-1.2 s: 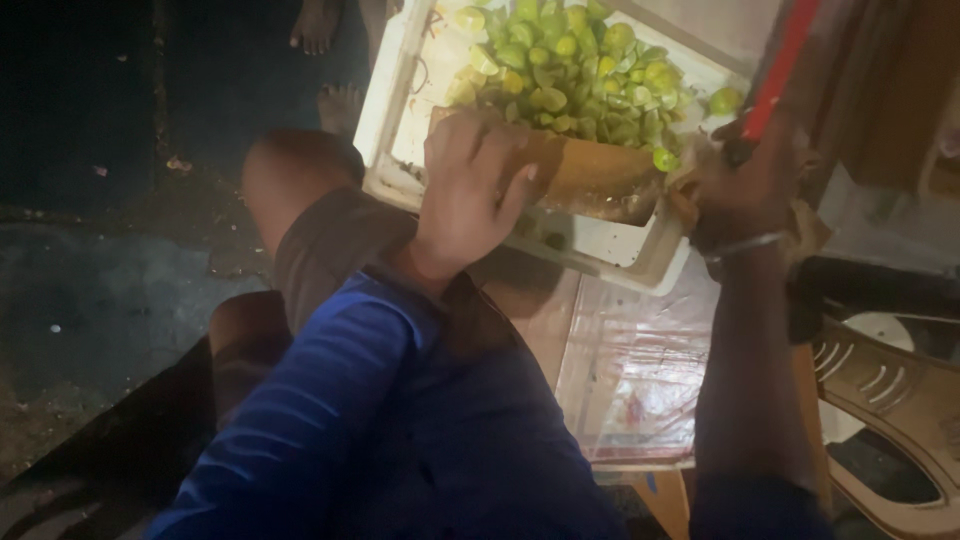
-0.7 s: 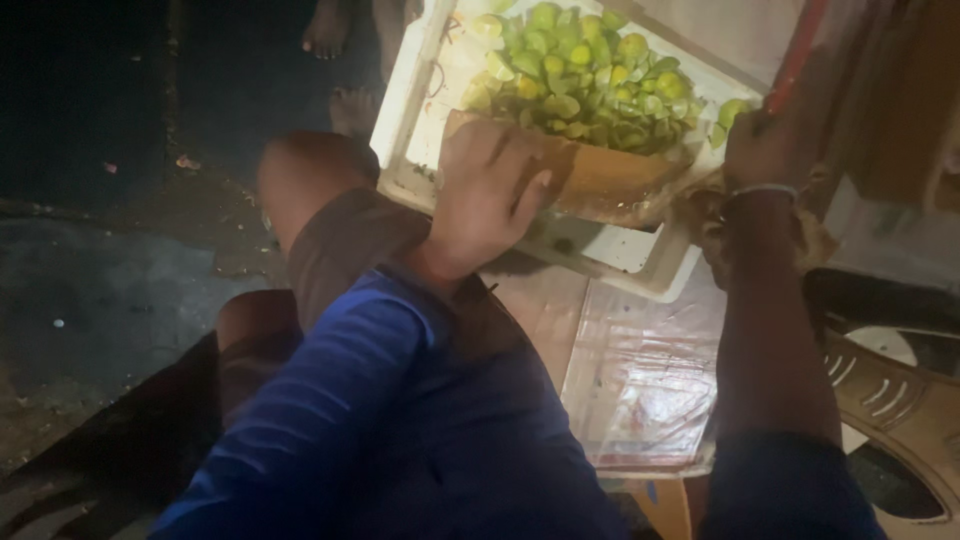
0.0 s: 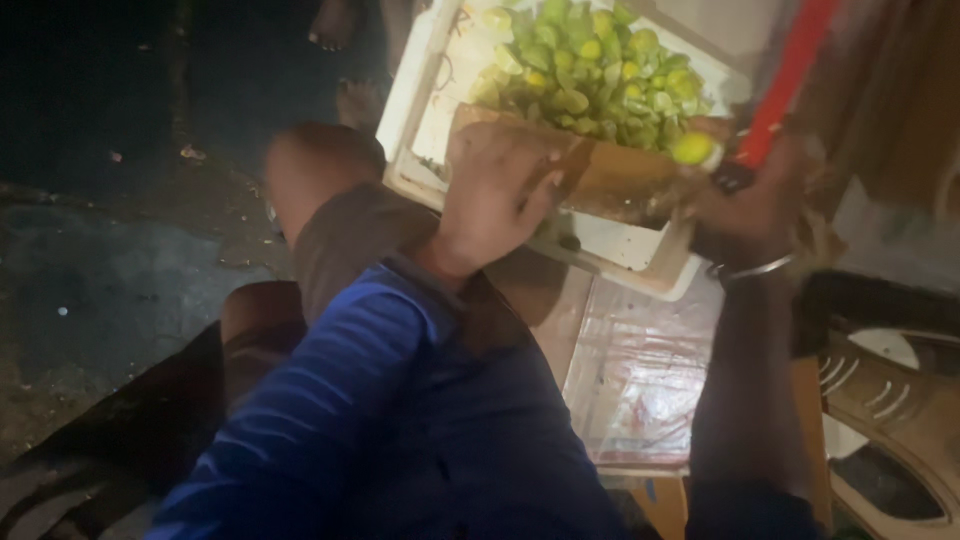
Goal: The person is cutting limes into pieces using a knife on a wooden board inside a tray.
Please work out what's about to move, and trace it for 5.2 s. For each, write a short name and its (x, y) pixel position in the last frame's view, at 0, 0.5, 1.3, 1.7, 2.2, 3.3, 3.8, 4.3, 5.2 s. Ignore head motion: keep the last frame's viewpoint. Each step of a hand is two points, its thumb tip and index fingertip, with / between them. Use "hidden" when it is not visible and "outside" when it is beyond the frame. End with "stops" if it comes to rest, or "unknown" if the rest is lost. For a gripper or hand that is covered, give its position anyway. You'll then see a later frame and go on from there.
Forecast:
long red knife: (783, 83) (613, 103) (606, 121) (595, 122) (601, 225) (582, 129) (571, 132) (570, 128) (648, 141)
yellow-green lime: (693, 148) (576, 183) (577, 183) (576, 182) (583, 187) (555, 185) (553, 180) (553, 177) hidden
left hand: (554, 182)/(556, 152) (567, 200)/(571, 165) (571, 200)/(571, 168) (573, 200)/(584, 160) (572, 200)/(585, 164) (556, 207)/(566, 153) (546, 198)/(550, 167) (546, 194)/(546, 166) (591, 189)/(616, 150)
right hand: (692, 177)/(739, 134) (565, 198)/(625, 134) (566, 238)/(592, 222) (565, 227)/(593, 208) (593, 366)/(620, 356) (565, 242)/(588, 227) (550, 240)/(575, 222) (539, 240)/(564, 223) (597, 251)/(625, 240)

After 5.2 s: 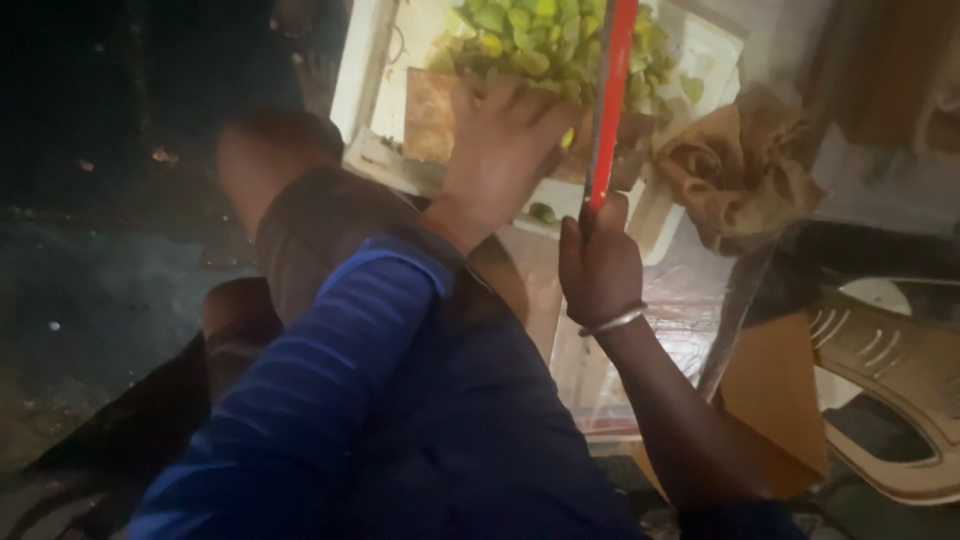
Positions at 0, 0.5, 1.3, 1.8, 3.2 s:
long red knife: (610, 102) (575, 86) (570, 92) (486, 115) (750, 72)
cut lime half: (567, 138) (564, 143) (560, 146) (532, 144) hidden
left hand: (554, 156)/(575, 113) (552, 161)/(567, 117) (551, 161)/(558, 124) (470, 115)/(447, 64) (536, 175)/(520, 110)
right hand: (568, 222)/(596, 209) (550, 208)/(578, 196) (545, 215)/(570, 213) (516, 244)/(531, 224) (694, 168)/(711, 160)

